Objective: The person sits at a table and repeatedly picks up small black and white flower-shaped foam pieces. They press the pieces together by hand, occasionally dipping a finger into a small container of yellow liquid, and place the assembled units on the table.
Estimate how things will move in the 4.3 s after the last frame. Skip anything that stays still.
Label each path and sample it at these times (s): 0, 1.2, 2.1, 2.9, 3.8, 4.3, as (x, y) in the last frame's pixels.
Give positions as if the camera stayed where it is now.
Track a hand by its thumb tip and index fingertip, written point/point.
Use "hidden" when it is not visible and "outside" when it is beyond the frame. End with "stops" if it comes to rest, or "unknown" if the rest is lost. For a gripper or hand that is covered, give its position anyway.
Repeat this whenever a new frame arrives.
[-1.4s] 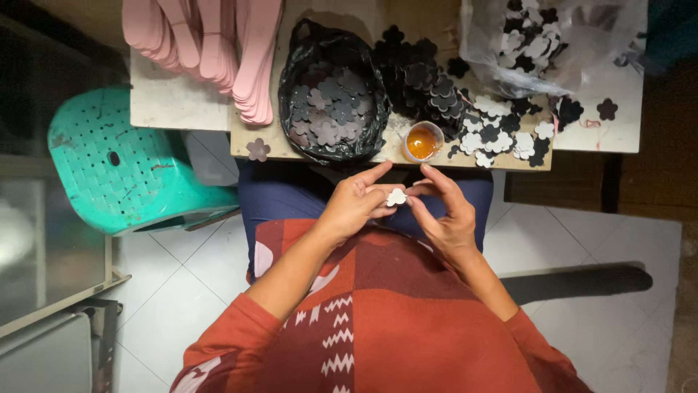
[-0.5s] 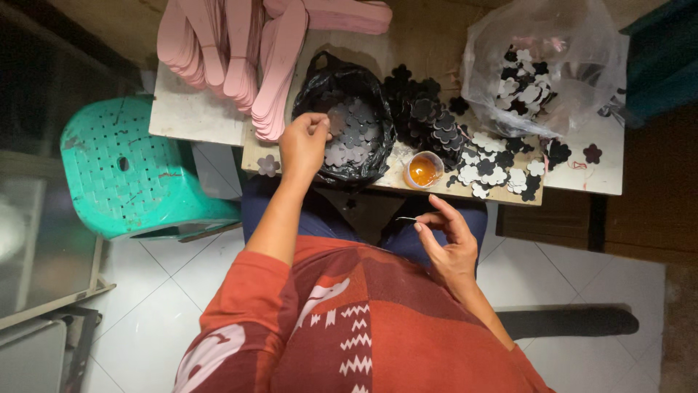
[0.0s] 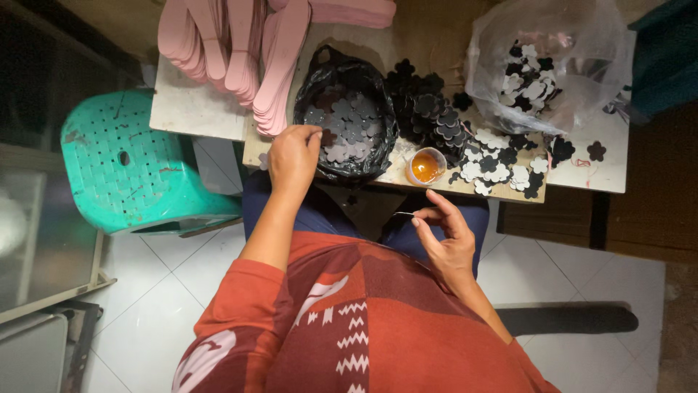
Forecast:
small black-and-white foam flower: (404, 214) (405, 178) (399, 233) (391, 254) (391, 251) (393, 248)
dark brown foam flower: (325, 138) (398, 227) (384, 231) (389, 251) stops
left hand: (316, 129)/(315, 127) (391, 228)/(401, 210) (380, 224)/(387, 216) (376, 231)/(388, 225) (380, 229)/(391, 223) (393, 253)/(392, 221)
right hand: (414, 222)/(430, 191) (416, 184)/(439, 157) (412, 237)/(425, 205) (405, 256)/(413, 220) stops

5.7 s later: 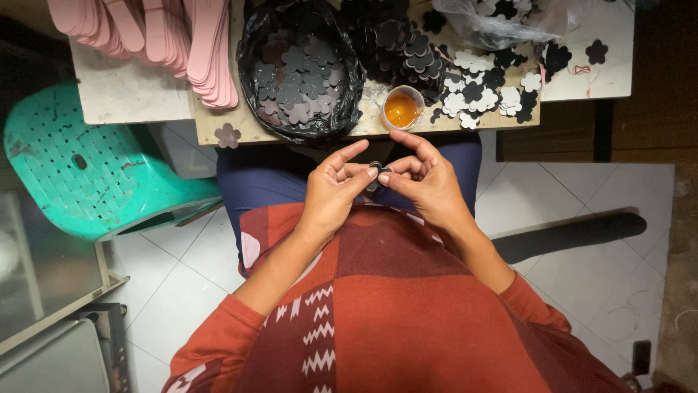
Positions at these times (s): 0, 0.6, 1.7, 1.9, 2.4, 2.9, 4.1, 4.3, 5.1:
dark brown foam flower: (376, 175) (382, 162) hidden hidden hidden hidden hidden hidden hidden
small black-and-white foam flower: hidden hidden hidden hidden hidden (480, 108) (396, 114) (398, 115) (392, 128)
left hand: (372, 171)/(366, 144) (382, 173)/(371, 133) (341, 156)/(337, 129) (358, 159)/(357, 133) (368, 174)/(367, 149) (399, 155)/(397, 122) (382, 116)/(385, 88) (384, 118)/(388, 91) (379, 126)/(383, 100)
right hand: (385, 178)/(393, 135) (393, 164)/(402, 122) (434, 26)/outside (487, 69)/(516, 41) (455, 109)/(484, 62) (483, 120)/(526, 83) (420, 128)/(414, 107) (415, 128)/(410, 104) (414, 147)/(403, 121)

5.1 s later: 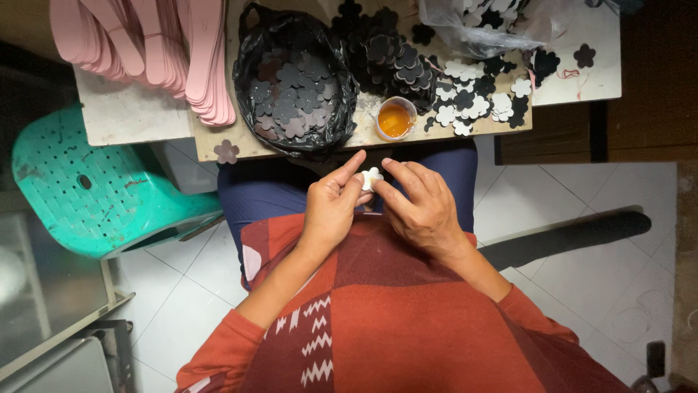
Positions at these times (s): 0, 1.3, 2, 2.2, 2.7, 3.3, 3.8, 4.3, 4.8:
small black-and-white foam flower: (371, 179) (388, 151) (389, 147) (388, 147) (394, 156) (395, 151) (382, 132) (391, 149) (386, 158)
left hand: (361, 175)/(364, 152) (379, 140)/(378, 108) (381, 141)/(376, 105) (378, 142)/(381, 111) (385, 149)/(388, 125) (386, 144)/(389, 120) (373, 124)/(376, 97) (381, 142)/(383, 114) (376, 151)/(380, 124)
right hand: (388, 195)/(376, 179) (432, 121)/(422, 118) (425, 127)/(417, 111) (432, 121)/(421, 110) (422, 131)/(424, 108) (421, 128)/(425, 117) (425, 125)/(421, 119) (424, 118)/(422, 102) (420, 128)/(414, 107)

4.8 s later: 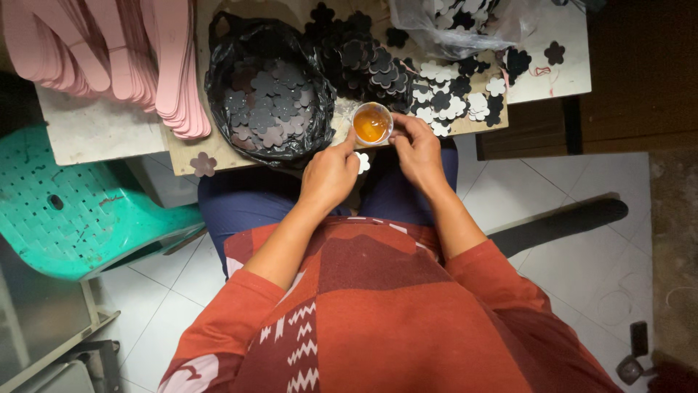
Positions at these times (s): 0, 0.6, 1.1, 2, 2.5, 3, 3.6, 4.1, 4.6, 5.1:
small clear cup of yellow glue: (372, 123) (371, 131) (368, 133) (367, 133) (376, 132) (362, 135) stops
small black-and-white foam flower: (362, 163) (361, 163) (355, 158) (344, 157) (337, 166) (335, 155) (333, 168) (320, 174) stops
left hand: (352, 156)/(354, 129) (349, 157)/(351, 133) (348, 150)/(350, 125) (340, 148)/(346, 124) (331, 156)/(324, 131) (325, 148)/(317, 124) (323, 166)/(317, 143) (309, 172)/(305, 151) stops
right hand: (394, 131)/(387, 111) (405, 153)/(396, 126) (399, 159)/(392, 137) (356, 151)/(393, 95) (364, 154)/(391, 109) (391, 152)/(408, 107) (358, 162)/(368, 140) (338, 161)/(353, 140) (341, 159)/(356, 139) (348, 181)/(359, 173)

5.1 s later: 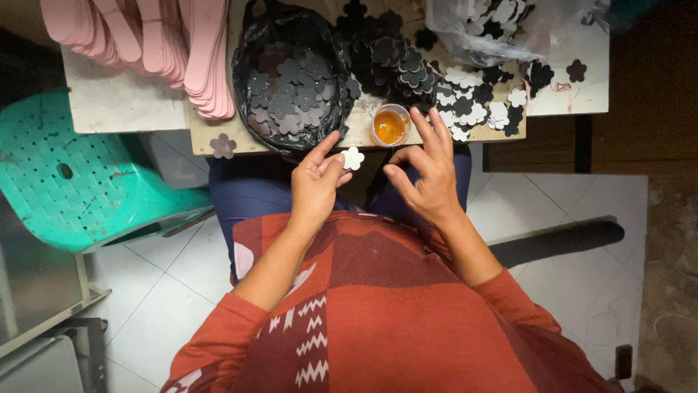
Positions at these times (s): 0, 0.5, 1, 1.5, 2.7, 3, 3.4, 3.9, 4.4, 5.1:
small black-and-white foam flower: (352, 158) (369, 166) (364, 167) (362, 169) (366, 211) (376, 211) (377, 209) (374, 215) (358, 211) (365, 220)
left hand: (341, 156)/(336, 132) (359, 163)/(353, 135) (353, 164)/(347, 137) (349, 166)/(347, 138) (293, 68)/(276, 42) (309, 62)/(292, 46) (305, 103)/(273, 74) (303, 129)/(280, 110) (288, 121)/(264, 107) (304, 127)/(278, 119)
right hand: (386, 167)/(398, 160) (385, 180)/(375, 167) (406, 179)/(395, 168) (407, 161)/(454, 114) (379, 217)/(397, 173) (388, 217)/(404, 181) (390, 214)/(406, 179) (385, 221)/(401, 189) (370, 215)/(383, 183) (375, 223)/(387, 193)

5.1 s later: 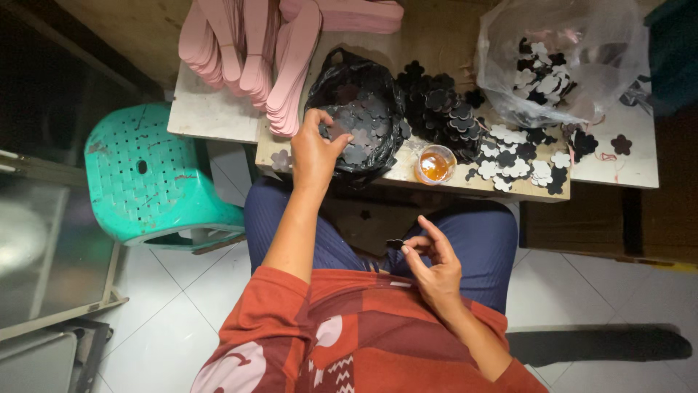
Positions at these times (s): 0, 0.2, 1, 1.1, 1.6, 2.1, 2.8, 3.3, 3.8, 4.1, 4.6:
small black-and-white foam flower: (395, 243) (403, 245) (387, 233) (380, 225) (373, 192) (398, 137) (400, 228) (394, 233) (393, 229) (388, 227) (388, 223)
dark brown foam flower: hidden hidden (338, 127) (334, 121) hidden hidden (386, 226) (392, 231) (392, 228) (387, 226) (387, 223)
left hand: (350, 138)/(328, 126) (356, 138)/(333, 121) (343, 129)/(341, 122) (335, 115)/(333, 104) (327, 115)/(324, 103) (392, 188)/(404, 181) (372, 205)/(397, 203) (374, 217)/(394, 210) (376, 214)/(394, 206) (373, 213)/(389, 205) (386, 220)/(388, 199)
right hand: (406, 249)/(422, 218) (414, 251)/(432, 220) (399, 241)/(413, 210) (392, 229)/(407, 197) (384, 201)/(410, 166) (412, 146)/(461, 114) (417, 229)/(441, 183) (412, 234)/(438, 192) (408, 228)/(438, 190) (403, 227)/(433, 187) (401, 224)/(434, 186)

